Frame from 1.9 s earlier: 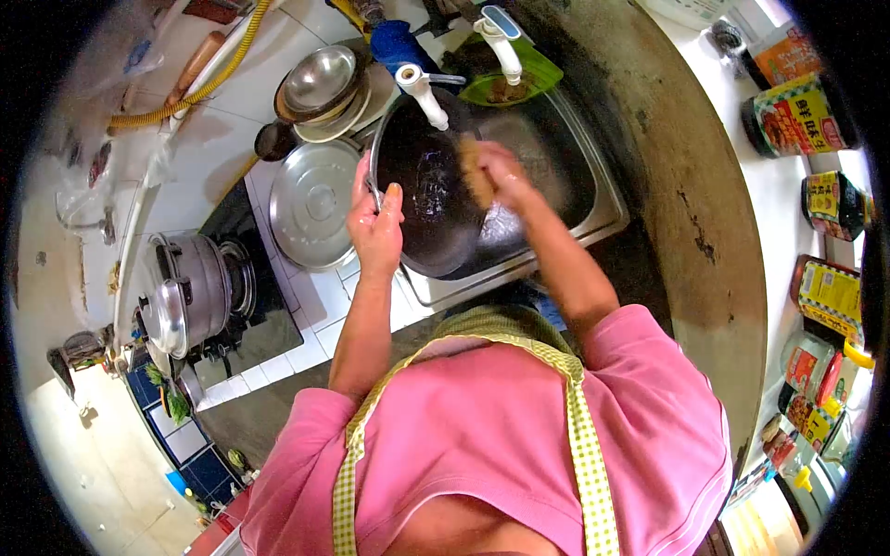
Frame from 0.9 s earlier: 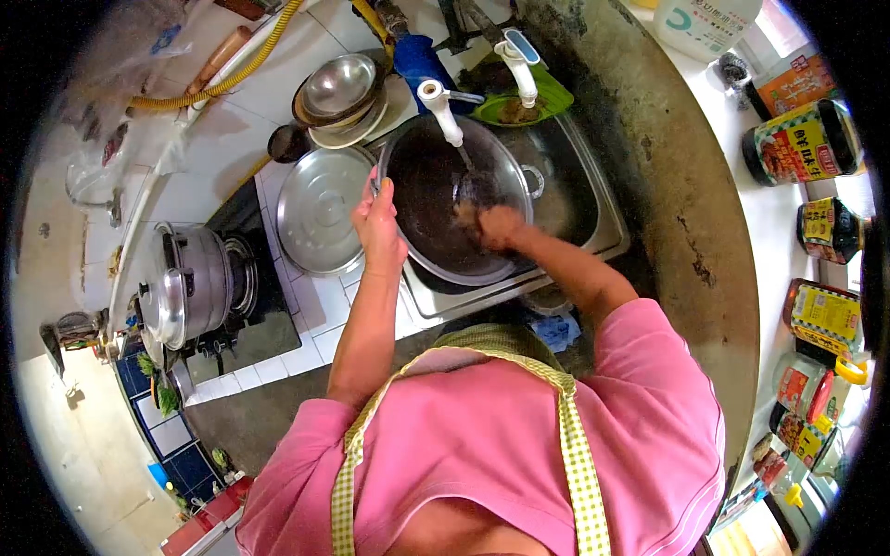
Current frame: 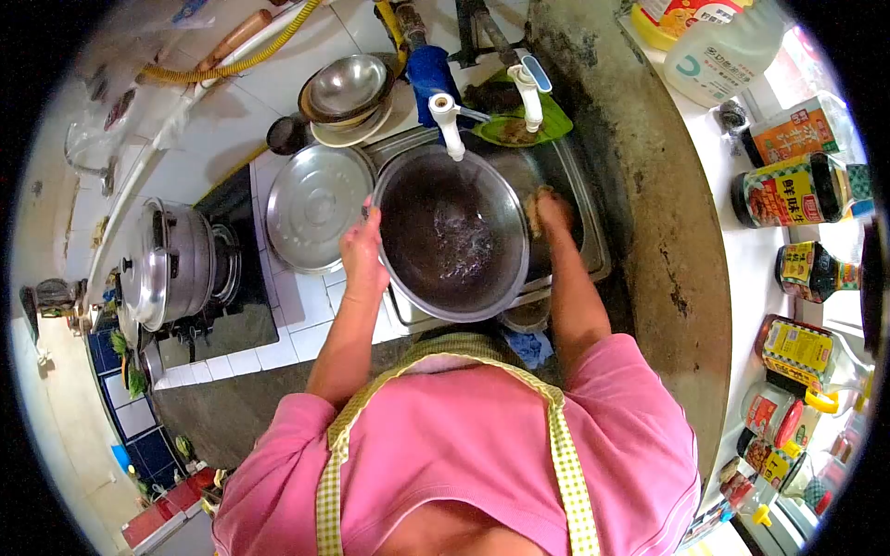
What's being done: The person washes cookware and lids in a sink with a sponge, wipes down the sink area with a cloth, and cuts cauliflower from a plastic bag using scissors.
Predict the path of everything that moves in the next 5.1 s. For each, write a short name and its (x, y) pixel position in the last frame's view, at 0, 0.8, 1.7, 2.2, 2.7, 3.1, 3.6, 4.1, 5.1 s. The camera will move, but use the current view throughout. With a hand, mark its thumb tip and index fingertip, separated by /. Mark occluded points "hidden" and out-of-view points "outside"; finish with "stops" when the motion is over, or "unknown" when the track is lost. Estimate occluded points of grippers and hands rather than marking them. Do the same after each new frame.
two-handled metal wok: (451, 232) (545, 199) (444, 223) (428, 199) (486, 185) (490, 216) (420, 220) (391, 246) (269, 381)
round steel lid with black knob: (320, 207) (320, 207) (320, 207) (320, 207) (320, 207) (320, 207) (320, 207) (320, 207) (303, 221)
tan loofah sponge: (535, 210) (602, 201) (540, 239) (535, 179) (580, 158) (586, 183) (483, 245) (442, 251) (369, 240)
left hand: (375, 210)/(375, 199) (479, 184)/(478, 186) (373, 151)/(369, 165) (342, 225)/(345, 237) (413, 218)/(419, 220) (402, 199)/(405, 203) (414, 131)/(400, 137) (431, 176)/(411, 168) (181, 423)/(198, 438)
right hand: (541, 191)/(547, 196) (606, 203)/(615, 184) (544, 223)/(539, 226) (548, 167)/(542, 163) (585, 154)/(586, 146) (593, 171)/(589, 167) (480, 228)/(470, 235) (434, 228)/(423, 237) (347, 213)/(368, 220)

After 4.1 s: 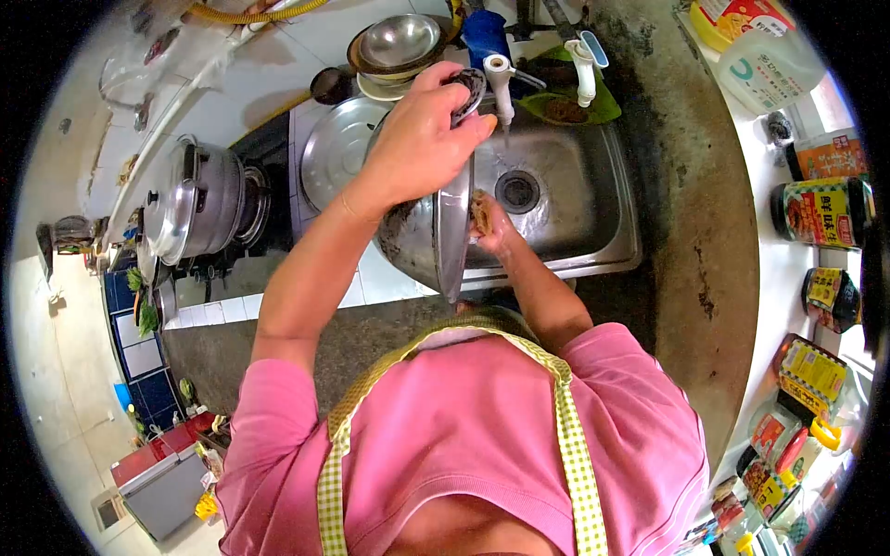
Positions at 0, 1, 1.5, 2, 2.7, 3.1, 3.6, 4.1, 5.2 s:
two-handled metal wok: (428, 202) (284, 320) (267, 314) (331, 197) (336, 204) stops
round steel lid with black knob: (342, 156) (322, 178) (392, 203) (500, 206) (489, 195) (495, 191) (499, 181) (513, 186) (505, 180)
tan loofah sponge: (480, 213) (407, 193) (502, 227) (542, 244) (520, 239) (520, 254) (550, 181) (467, 144) (494, 156)
left hand: (485, 124)/(465, 116) (186, 354)/(202, 372) (183, 368)/(198, 379) (240, 255)/(256, 250) (316, 290)/(291, 281) (470, 198)/(474, 200) (466, 220)/(464, 215) (473, 222)/(471, 205) (456, 200)/(477, 206)
right hand: (475, 189)/(463, 195) (388, 163)/(409, 173) (478, 200)/(481, 192) (545, 218)/(541, 225) (525, 214)/(522, 221) (523, 220)/(513, 235) (539, 188)/(552, 166) (477, 147)/(464, 142) (494, 164)/(495, 152)

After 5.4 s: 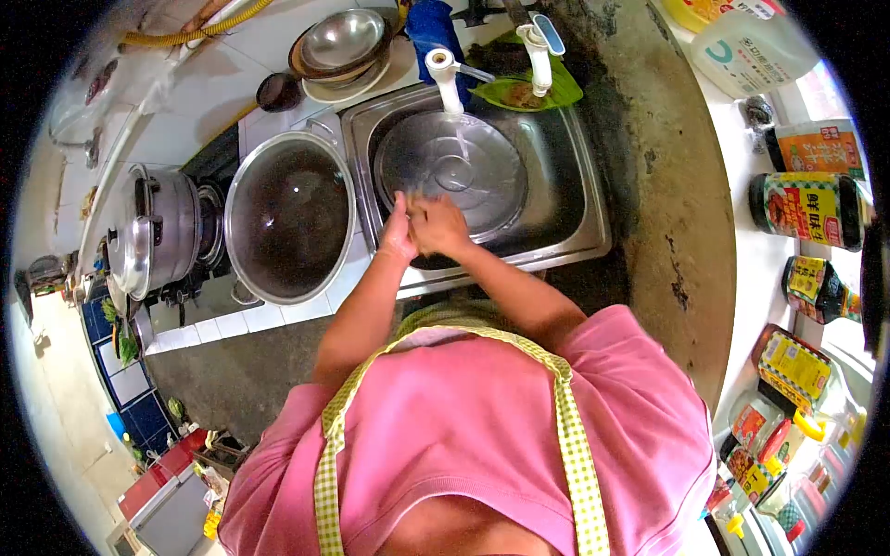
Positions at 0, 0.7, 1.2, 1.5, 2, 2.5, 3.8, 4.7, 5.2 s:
round steel lid with black knob: (451, 174) (471, 188) (459, 169) (468, 172) (463, 178) (450, 186) (457, 177) (460, 183) (472, 201)
tan loofah sponge: (417, 203) (484, 197) (525, 195) (529, 209) (440, 204) (524, 201) (443, 214) (540, 177) (561, 184)
left hand: (400, 192)/(426, 191) (422, 216)/(420, 216) (432, 205)/(446, 206) (435, 201)/(438, 204) (437, 189)/(457, 191) (416, 209)/(417, 214) (425, 223)/(425, 219) (421, 221)/(415, 224) (472, 264)/(488, 214)
right hand: (419, 217)/(415, 208) (540, 144)/(541, 148) (516, 155)/(512, 164) (537, 160)/(544, 175) (434, 215)/(436, 210) (527, 205)/(527, 199) (450, 226)/(448, 222) (534, 191)/(541, 183) (529, 151)/(532, 159)

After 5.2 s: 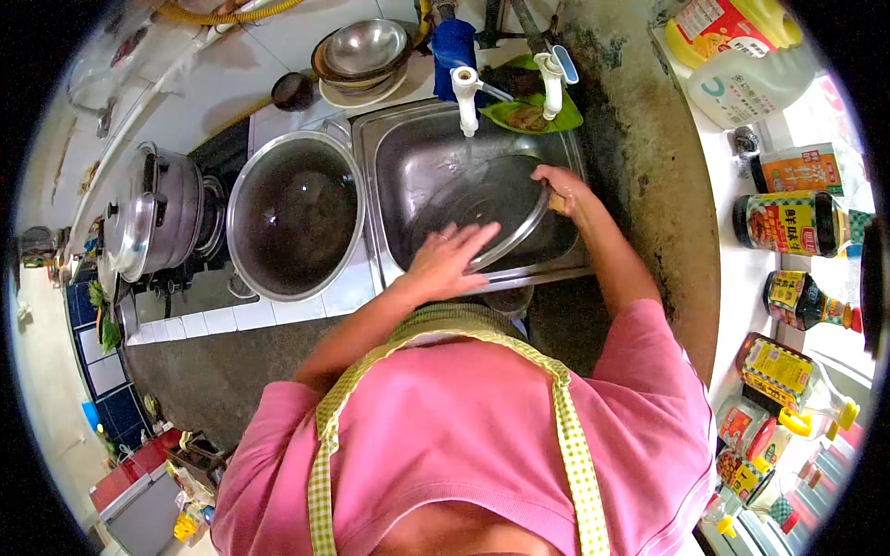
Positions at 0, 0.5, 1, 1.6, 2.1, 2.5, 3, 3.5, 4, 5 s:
round steel lid with black knob: (477, 213) (448, 214) (453, 201) (432, 197) (433, 195) (443, 201) (448, 199) (443, 193) (460, 211) (444, 203)
tan loofah sponge: (559, 203) (444, 163) (480, 155) (410, 156) (461, 163) (448, 203) (451, 151) (439, 241) (503, 181) (465, 148)
left hand: (474, 272)/(493, 225) (434, 225)/(428, 177) (437, 235)/(429, 194) (427, 218)/(417, 177) (420, 232)/(416, 201) (394, 198)/(414, 198) (424, 232)/(426, 206) (403, 200)/(426, 199) (421, 236)/(430, 228) (425, 246)/(426, 219)
right hand: (532, 170)/(534, 178) (438, 146)/(444, 139) (472, 126)/(473, 129) (420, 163)/(416, 156) (458, 142)/(464, 151) (452, 215)/(447, 203) (437, 132)/(440, 137) (451, 258)/(445, 251) (503, 190)/(504, 190) (455, 138)/(465, 139)

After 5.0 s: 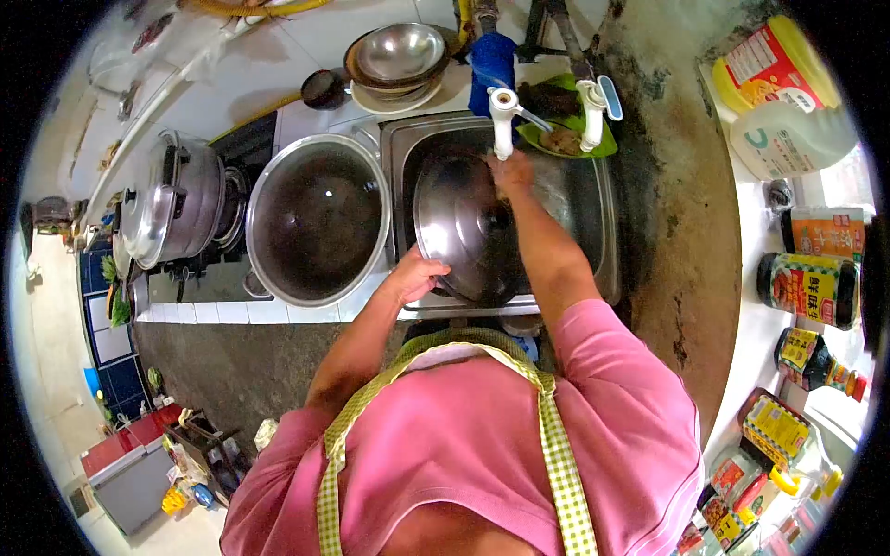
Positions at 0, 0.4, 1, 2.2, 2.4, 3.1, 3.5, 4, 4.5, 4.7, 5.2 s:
round steel lid with black knob: (470, 225) (434, 199) (480, 218) (501, 217) (497, 210) (482, 235) (488, 230) (480, 220) (537, 188) (523, 187) (478, 214)
tan loofah sponge: (495, 167) (425, 199) (554, 217) (513, 251) (523, 260) (527, 187) (423, 207) (548, 221) (605, 221) (593, 242) (554, 258)
left hand: (447, 267)/(450, 239) (449, 248)/(449, 216) (425, 236)/(439, 236) (462, 200)/(474, 205) (466, 222)/(467, 219) (454, 268)/(459, 242) (433, 224)/(458, 218) (438, 245)/(448, 241) (481, 199)/(488, 204) (461, 196)/(456, 196) (441, 220)/(415, 195)
right hand: (486, 155)/(496, 157) (441, 208)/(445, 201) (539, 189)/(536, 193) (527, 223)/(526, 216) (530, 207)/(531, 209) (517, 161)/(525, 165) (436, 212)/(433, 201) (551, 225)/(564, 213) (603, 215)/(610, 200) (590, 228)/(599, 214) (540, 243)/(535, 235)

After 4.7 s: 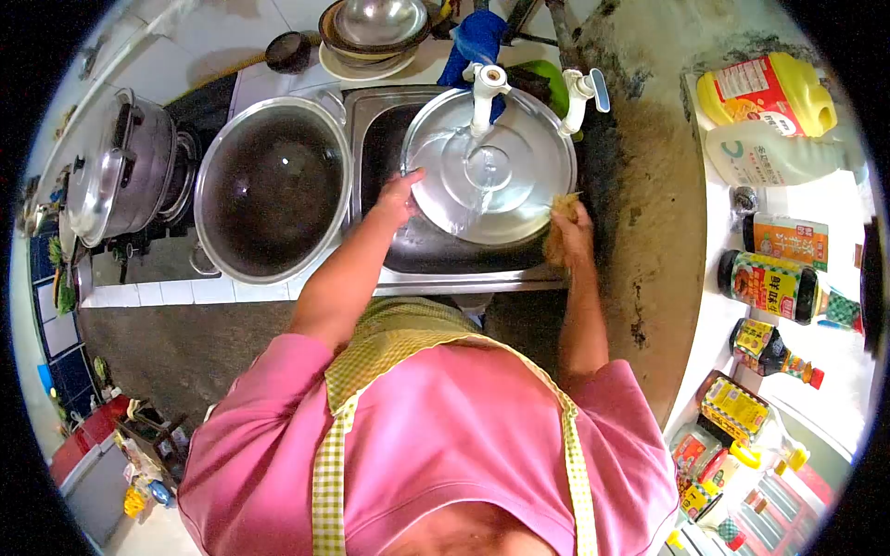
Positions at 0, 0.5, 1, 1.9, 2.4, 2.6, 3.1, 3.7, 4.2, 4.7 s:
round steel lid with black knob: (488, 165) (441, 190) (469, 211) (450, 203) (403, 191) (412, 194) (417, 199) (414, 243) (425, 220) (239, 225)
tan loofah sponge: (560, 225) (515, 238) (553, 220) (503, 170) (519, 227) (536, 186) (538, 83) (538, 83) (538, 83) hidden
left hand: (424, 171)/(416, 170) (409, 193)/(382, 165) (429, 196)/(409, 194) (434, 196)/(423, 184) (373, 197)/(368, 189) (375, 196)/(368, 187) (395, 194)/(395, 185) (402, 252)/(392, 241) (250, 285)/(260, 276) (205, 275)/(206, 264)
right hand: (553, 211)/(562, 198) (499, 223)/(493, 214) (551, 189)/(543, 201) (488, 135)/(487, 140) (501, 204)/(505, 196) (524, 165)/(529, 159) (527, 160)/(534, 150) (449, 215)/(458, 196) (432, 201)/(425, 191) (229, 224)/(229, 203)

